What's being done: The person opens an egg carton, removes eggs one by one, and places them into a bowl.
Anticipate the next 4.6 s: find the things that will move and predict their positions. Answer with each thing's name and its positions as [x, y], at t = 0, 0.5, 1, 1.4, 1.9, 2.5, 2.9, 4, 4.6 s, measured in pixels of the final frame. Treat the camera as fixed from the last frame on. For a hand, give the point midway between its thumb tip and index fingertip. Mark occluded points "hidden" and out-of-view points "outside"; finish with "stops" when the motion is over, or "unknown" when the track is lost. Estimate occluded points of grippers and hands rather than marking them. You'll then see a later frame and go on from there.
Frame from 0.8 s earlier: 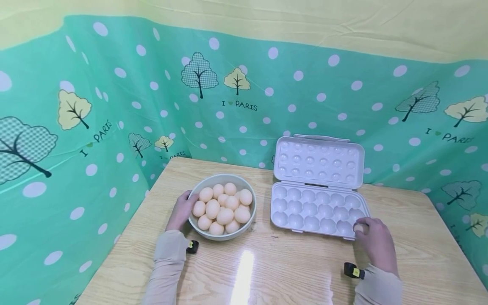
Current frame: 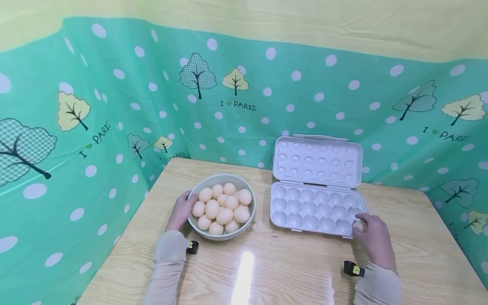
pale brown egg: [358, 227] [359, 228] [359, 228] [360, 227] [360, 224] [352, 219] [347, 217] [322, 208] [304, 202]
right hand: [356, 225] [358, 225] [358, 226] [359, 224] [358, 223] [348, 217] [343, 216] [318, 207] [299, 202]

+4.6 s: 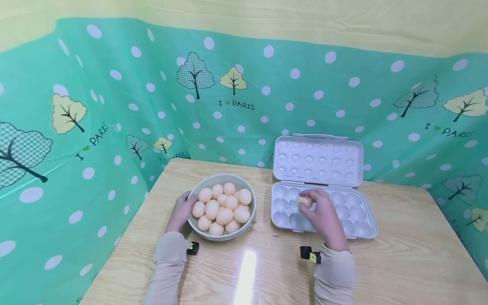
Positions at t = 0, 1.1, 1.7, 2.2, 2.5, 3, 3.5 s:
pale brown egg: [304, 202] [276, 199] [260, 202] [255, 202] [251, 203] [248, 206] [244, 204]
right hand: [299, 202] [270, 200] [254, 202] [248, 204] [245, 205] [242, 206] [238, 204]

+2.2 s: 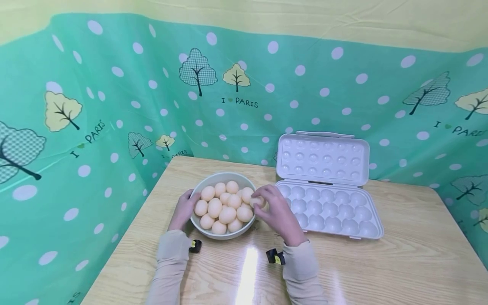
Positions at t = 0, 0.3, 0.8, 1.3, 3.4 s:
pale brown egg: [258, 202] [254, 203] [251, 205] [247, 204] [244, 202]
right hand: [251, 203] [248, 204] [244, 206] stops

